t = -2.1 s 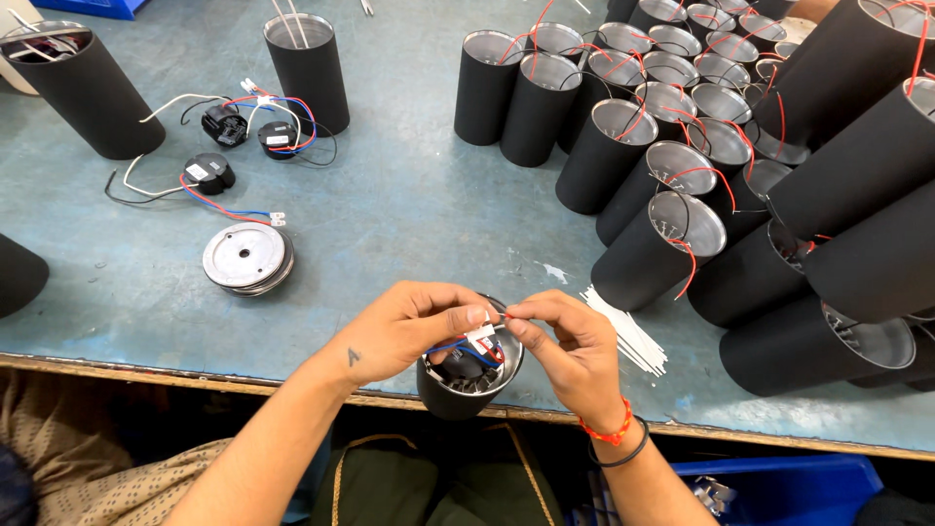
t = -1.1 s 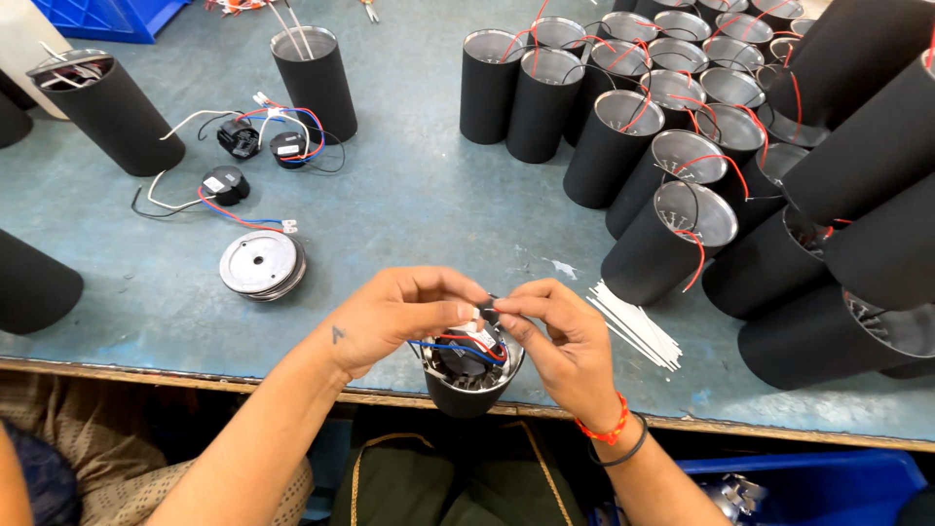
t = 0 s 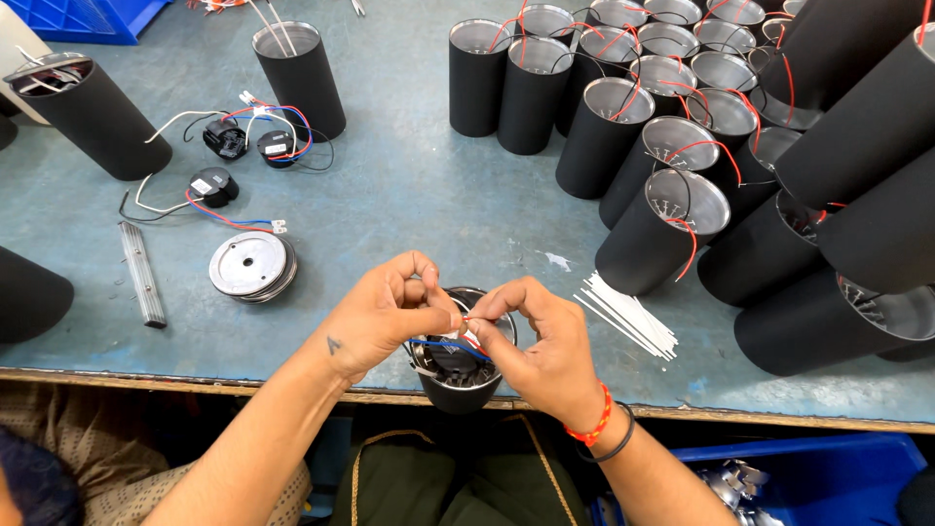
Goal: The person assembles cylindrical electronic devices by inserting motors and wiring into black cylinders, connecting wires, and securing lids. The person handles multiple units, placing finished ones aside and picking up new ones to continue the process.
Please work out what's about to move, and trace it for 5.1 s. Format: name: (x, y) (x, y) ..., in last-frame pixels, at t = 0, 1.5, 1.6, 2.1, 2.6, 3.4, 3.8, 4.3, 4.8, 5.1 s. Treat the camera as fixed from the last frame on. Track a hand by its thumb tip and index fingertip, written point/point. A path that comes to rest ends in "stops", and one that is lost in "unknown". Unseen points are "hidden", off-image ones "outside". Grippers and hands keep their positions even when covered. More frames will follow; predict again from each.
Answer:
black motor unit with coloured wires and white connectors: (460, 345) (464, 333) (464, 333) (456, 329) (451, 337) (456, 333) (453, 333) (453, 330) (455, 327) (466, 327)
left hand: (450, 315)/(433, 288) (441, 313)/(467, 303) (440, 318)/(464, 304) (441, 313)/(454, 297) (433, 317)/(438, 292) (444, 317)/(454, 294) (432, 320)/(419, 298) (435, 324)/(411, 300) (445, 321)/(420, 301) (440, 310)/(436, 288)
right hand: (481, 324)/(495, 314) (505, 363)/(489, 346) (502, 362)/(503, 333) (482, 344)/(478, 330) (475, 337)/(474, 326) (479, 331)/(479, 319) (478, 335)/(479, 325) (469, 339)/(470, 327) (467, 331)/(471, 319) (536, 305)/(536, 281)

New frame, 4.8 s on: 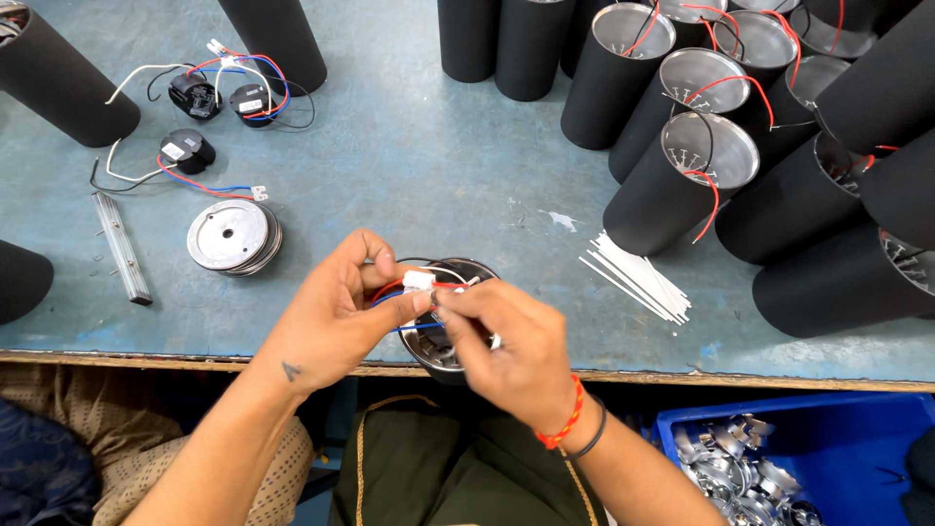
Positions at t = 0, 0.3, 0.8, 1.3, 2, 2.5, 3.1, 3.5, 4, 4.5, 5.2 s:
round metal lid, black on one side, with centre hole: (228, 234) (228, 234) (228, 234) (228, 234) (228, 234) (228, 234) (228, 234) (228, 234) (228, 234) (197, 233) (368, 129)
black motor unit with coloured wires and white connectors: (432, 307) (445, 306) (442, 318) (450, 323) (459, 321) (448, 321) (440, 323) (445, 328) (471, 325) (491, 309) (376, 309)
left hand: (423, 300)/(393, 277) (414, 288)/(410, 263) (401, 312)/(404, 289) (429, 289)/(428, 286) (452, 347)/(442, 302) (438, 353)/(438, 334) (430, 346)/(423, 285) (438, 346)/(417, 298) (505, 365)/(459, 295) outside (403, 359)/(374, 287)
right hand: (445, 312)/(448, 299) (523, 280)/(523, 253) (483, 306)/(479, 288) (484, 340)/(478, 317) (497, 349)/(473, 335) (482, 345)/(460, 324) (466, 363)/(474, 333) (472, 371)/(457, 323) (498, 354)/(468, 322) (242, 264)/(183, 210) (375, 98)/(363, 82)

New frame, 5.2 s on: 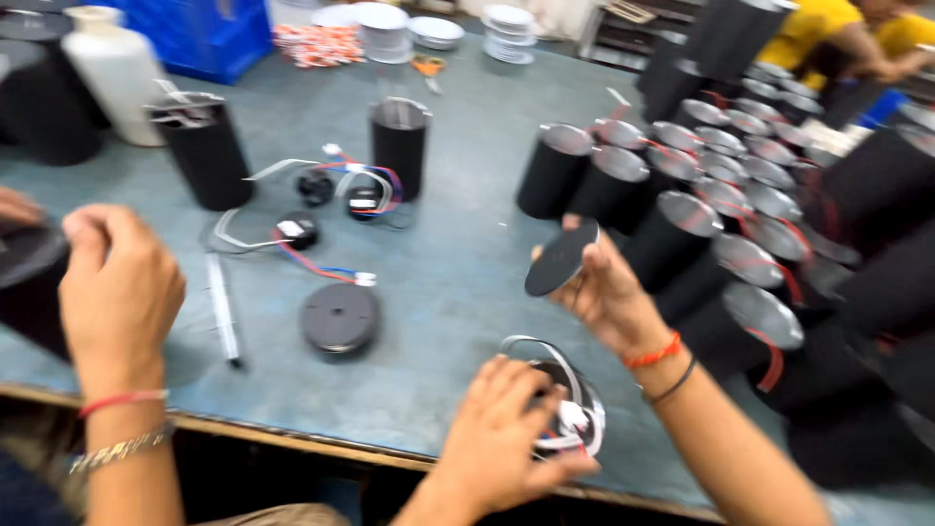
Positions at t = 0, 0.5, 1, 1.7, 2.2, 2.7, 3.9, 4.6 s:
round metal lid, black on one side, with centre hole: (562, 259) (708, 376) (750, 378) (752, 391) (724, 377) (717, 360) (725, 305) (704, 331)
black motor unit with coloured wires and white connectors: (564, 415) (557, 404) (569, 417) (570, 410) (579, 418) (583, 412) (594, 422) (591, 421)
left hand: (590, 468)/(561, 394) (504, 343)/(516, 379) (634, 300)/(613, 304) (532, 355)/(530, 349) (483, 365)/(470, 385) (559, 296)/(574, 302) (610, 304)/(614, 273) (626, 324)/(633, 306)
right hand: (594, 244)/(564, 223) (762, 384)/(700, 355) (804, 386)/(727, 368) (805, 401)/(736, 385) (771, 386)/(707, 363) (767, 361)/(726, 346) (785, 321)/(710, 287) (747, 332)/(669, 302)

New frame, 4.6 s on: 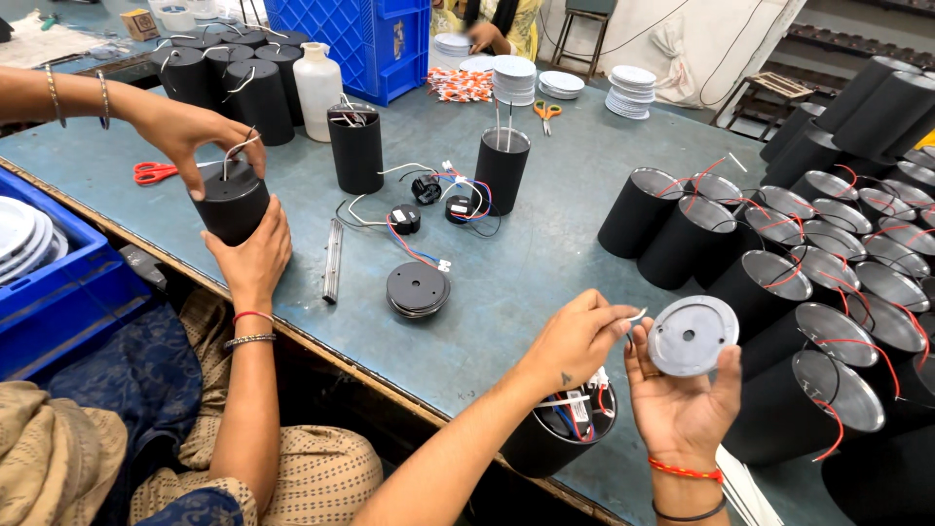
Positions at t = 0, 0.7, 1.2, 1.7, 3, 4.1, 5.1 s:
round metal lid, black on one side, with centre hole: (691, 336) (665, 355) (660, 359) (655, 363) (652, 365) (654, 367) (644, 388)
right hand: (740, 349)/(677, 319) (703, 365)/(651, 343) (690, 371)/(655, 344) (675, 374)/(646, 352) (671, 376)/(644, 353) (672, 378)/(644, 357) (626, 399)/(662, 380)

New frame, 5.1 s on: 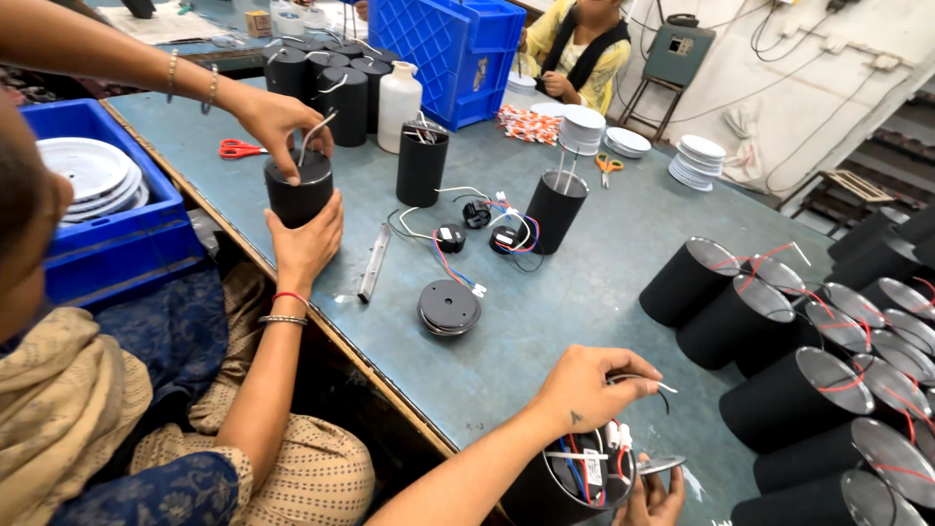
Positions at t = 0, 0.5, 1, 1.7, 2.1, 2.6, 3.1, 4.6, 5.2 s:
round metal lid, black on one side, with centre hole: (659, 465) (660, 466) (666, 469) (517, 315) (450, 300) (823, 434) (699, 450) (635, 452) (632, 426)
black motor unit with coloured wires and white connectors: (590, 465) (593, 468) (594, 466) (606, 469) (596, 469) (604, 467) (625, 473) (611, 488) (597, 476)
left hand: (649, 388)/(650, 377) (652, 392)/(653, 382) (658, 402)/(663, 392) (658, 417)/(666, 395) (660, 413)/(661, 396) (660, 393)/(663, 385) (674, 414)/(685, 402) (610, 484)/(616, 465) (607, 405)/(609, 366)
right hand: (637, 470)/(680, 460) (641, 470)/(683, 461) (666, 457)/(706, 450) (509, 369)/(506, 286) (440, 352)/(446, 283) (812, 478)/(835, 391) (692, 493)/(717, 414) outside/(623, 386) (627, 490)/(655, 410)

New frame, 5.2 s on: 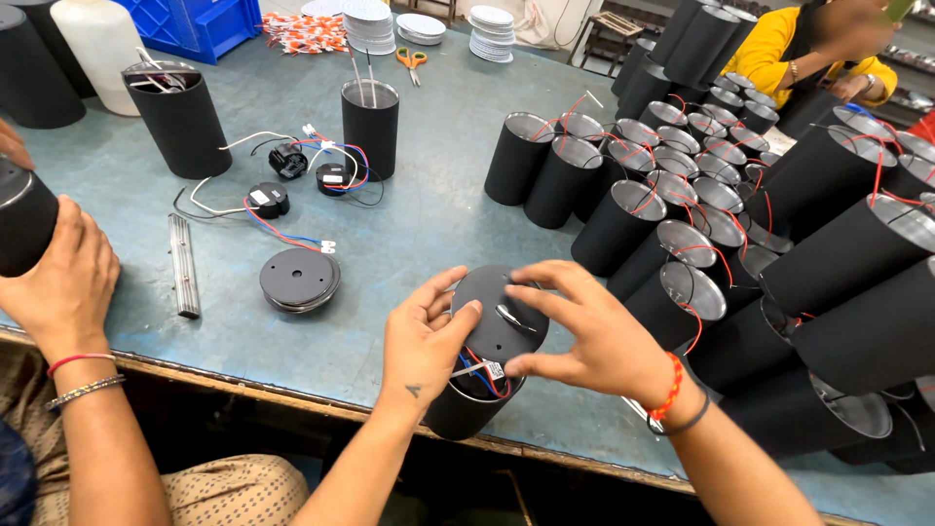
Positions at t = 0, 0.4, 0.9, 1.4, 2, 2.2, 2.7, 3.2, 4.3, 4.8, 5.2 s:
round metal lid, black on one side, with centre hole: (500, 313) (504, 313) (499, 329) (517, 327) (525, 337) (521, 318) (509, 314) (509, 343) (502, 352) stops
black motor unit with coloured wires and white connectors: (484, 373) (492, 373) (499, 376) (495, 367) (490, 365) (490, 365) (474, 371) (477, 380) (481, 369) (482, 327) (486, 324)
left hand: (475, 305)/(466, 268) (486, 315)/(472, 272) (504, 361)/(477, 315) (521, 341)/(521, 300) (509, 346)/(505, 322) (502, 326)/(499, 302) (491, 346)/(479, 307) (499, 393)/(483, 343) (533, 280)/(508, 308) (460, 257)/(470, 294) (476, 269)/(486, 304)
right hand: (512, 369)/(511, 291) (522, 324)/(542, 317) (605, 317)/(623, 310) (594, 331)/(611, 326) (590, 322)/(613, 309) (512, 412)/(519, 378) (472, 416)/(487, 351) (534, 397)/(563, 374) (487, 396)/(520, 360) (475, 404)/(499, 319) (476, 395)/(499, 319)

